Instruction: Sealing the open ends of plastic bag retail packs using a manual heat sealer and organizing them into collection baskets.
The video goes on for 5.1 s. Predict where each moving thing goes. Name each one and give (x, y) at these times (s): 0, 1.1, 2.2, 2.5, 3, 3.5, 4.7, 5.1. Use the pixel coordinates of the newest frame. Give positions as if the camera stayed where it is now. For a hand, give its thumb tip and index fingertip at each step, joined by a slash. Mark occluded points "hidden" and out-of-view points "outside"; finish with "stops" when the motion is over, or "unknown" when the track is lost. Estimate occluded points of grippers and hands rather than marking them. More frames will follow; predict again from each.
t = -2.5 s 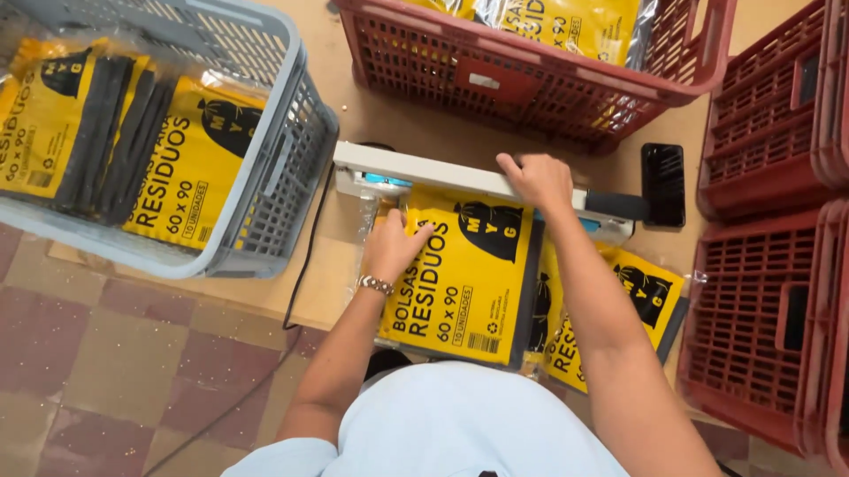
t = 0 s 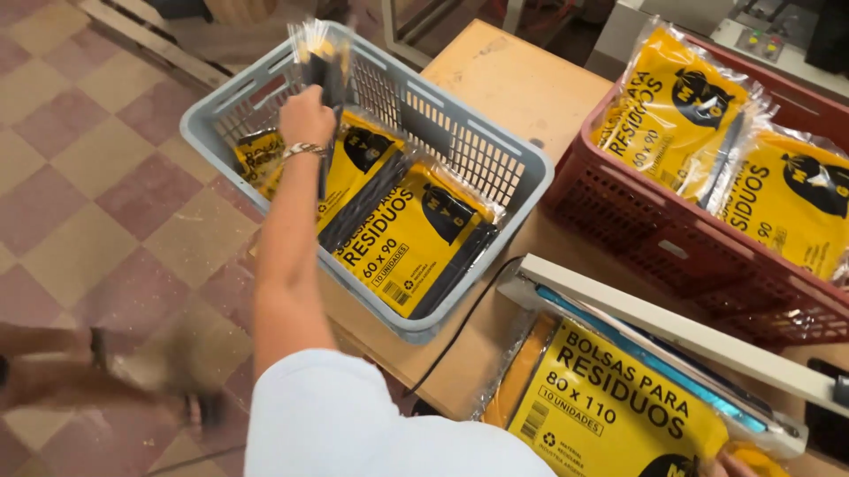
white manual heat sealer: (677, 347) (677, 347) (677, 347) (677, 347) (677, 347) (677, 347) (654, 344) (652, 342)
yellow 60x90 trash bag pack: (320, 93) (614, 422) (625, 455) (618, 448) (639, 456) (625, 442) (608, 428) (629, 426)
left hand: (319, 107)/(321, 108) (674, 476)/(675, 444) (569, 356)/(566, 356) (553, 331)/(554, 337) (583, 355)/(579, 368) (565, 322)/(561, 325) (555, 312)/(549, 320) (587, 348)/(563, 347)

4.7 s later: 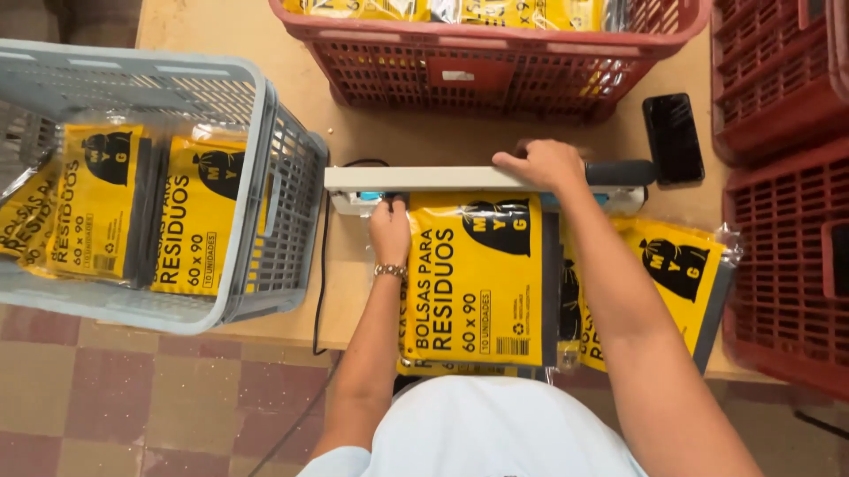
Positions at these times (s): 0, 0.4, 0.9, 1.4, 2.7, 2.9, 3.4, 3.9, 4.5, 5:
yellow 60x90 trash bag pack: (480, 278) (483, 274) (483, 271) (483, 278) (655, 299) (664, 302) stops
yellow 60x90 trash bag pack: hidden hidden hidden hidden (483, 301) (468, 299) (462, 290) (469, 278) (474, 298) (484, 278)
left hand: (400, 201)/(403, 210) (431, 221)/(418, 231) (452, 231)/(425, 240) (449, 232)/(426, 241) (426, 244)/(419, 240) (423, 256)/(393, 242) (395, 235)/(393, 238) (396, 209)/(400, 215) (421, 265)/(424, 269) (407, 211)/(410, 217)
right hand: (494, 153)/(519, 159) (494, 159)/(522, 168) (493, 159)/(522, 169) (499, 156)/(520, 158) (700, 300)/(745, 285) (643, 276)/(673, 263) (537, 226)/(546, 223) (549, 207)/(553, 210) (540, 239)/(549, 228) (555, 204)/(581, 186)

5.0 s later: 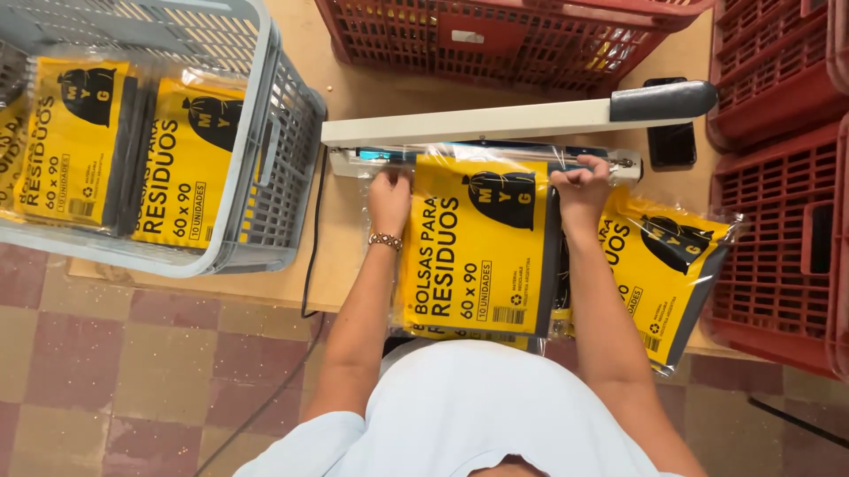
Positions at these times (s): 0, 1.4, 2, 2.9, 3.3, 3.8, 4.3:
white manual heat sealer: (494, 133) (480, 148) (484, 148) (498, 133) stops
yellow 60x90 trash bag pack: (480, 245) (470, 247) (472, 242) (497, 245) (639, 274) (654, 274) (654, 274)
yellow 60x90 trash bag pack: hidden hidden hidden hidden (469, 264) (467, 262) (475, 235)
left hand: (406, 175)/(407, 182) (422, 194)/(411, 201) (449, 199)/(418, 203) (444, 236)/(446, 225) (428, 226)/(406, 205) (403, 206)/(397, 206) (401, 166)/(400, 169)
right hand: (554, 176)/(580, 159) (501, 124)/(522, 141) (503, 123)/(525, 137) (560, 244)/(579, 224) (648, 269)/(704, 251) (539, 195)/(548, 189) (550, 164)/(555, 166)

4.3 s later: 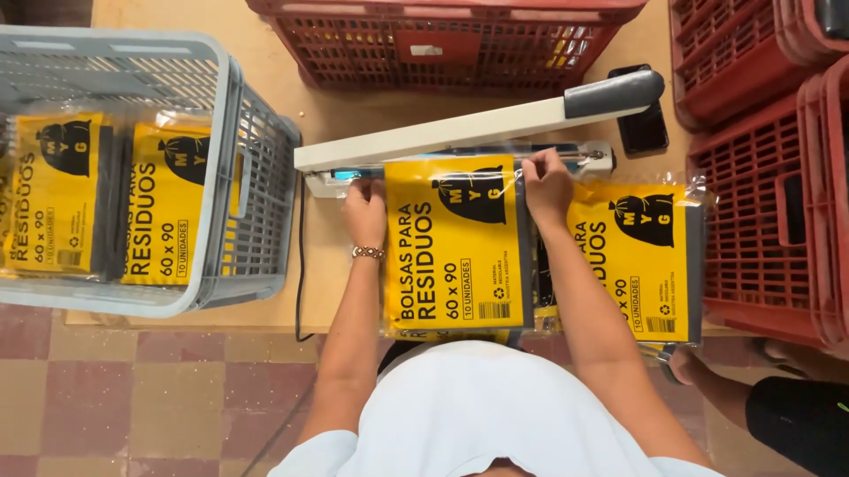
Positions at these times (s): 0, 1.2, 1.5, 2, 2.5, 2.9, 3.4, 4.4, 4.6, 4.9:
white manual heat sealer: (464, 139) (454, 156) (453, 158) (454, 159) (462, 140) (462, 140) (462, 140) (456, 140) (458, 143) (455, 156)
yellow 60x90 trash bag pack: (458, 242) (456, 257) (456, 257) (456, 254) (458, 243) (537, 267) (631, 266) (641, 260) stops
yellow 60x90 trash bag pack: hidden hidden hidden hidden hidden (418, 254) (454, 273) (452, 246) stops
left hand: (377, 183)/(377, 185) (384, 201)/(378, 209) (406, 212)/(391, 222) (430, 217)/(402, 222) (417, 216)/(400, 206) (489, 259)/(489, 249) (399, 229)/(376, 219) (378, 188)/(379, 189) (377, 188)/(377, 193) (384, 192)/(385, 203)
right hand: (523, 164)/(528, 166) (464, 129)/(487, 142) (464, 131)/(488, 144) (465, 127)/(490, 142) (493, 160)/(495, 152) (556, 249)/(590, 223) (575, 225)/(607, 209) (466, 121)/(480, 125) (449, 115)/(478, 124) (450, 126)/(474, 138)

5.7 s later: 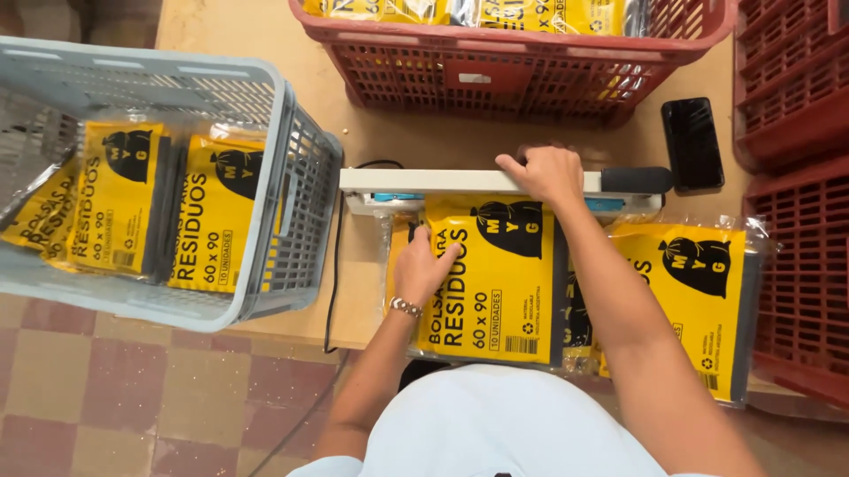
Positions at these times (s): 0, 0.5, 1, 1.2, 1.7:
white manual heat sealer: (501, 184) (502, 178) (523, 183) stops
yellow 60x90 trash bag pack: (491, 278) (495, 272) (578, 301) (652, 312) (663, 318)
left hand: (463, 248)/(436, 241) (449, 240)/(440, 248) (523, 273)/(529, 284) (610, 267)/(603, 274) (682, 251)/(686, 210)
right hand: (498, 158)/(520, 174) (511, 162)/(520, 162) (608, 311)/(630, 293) (690, 317)/(729, 297) (707, 393)/(747, 401)

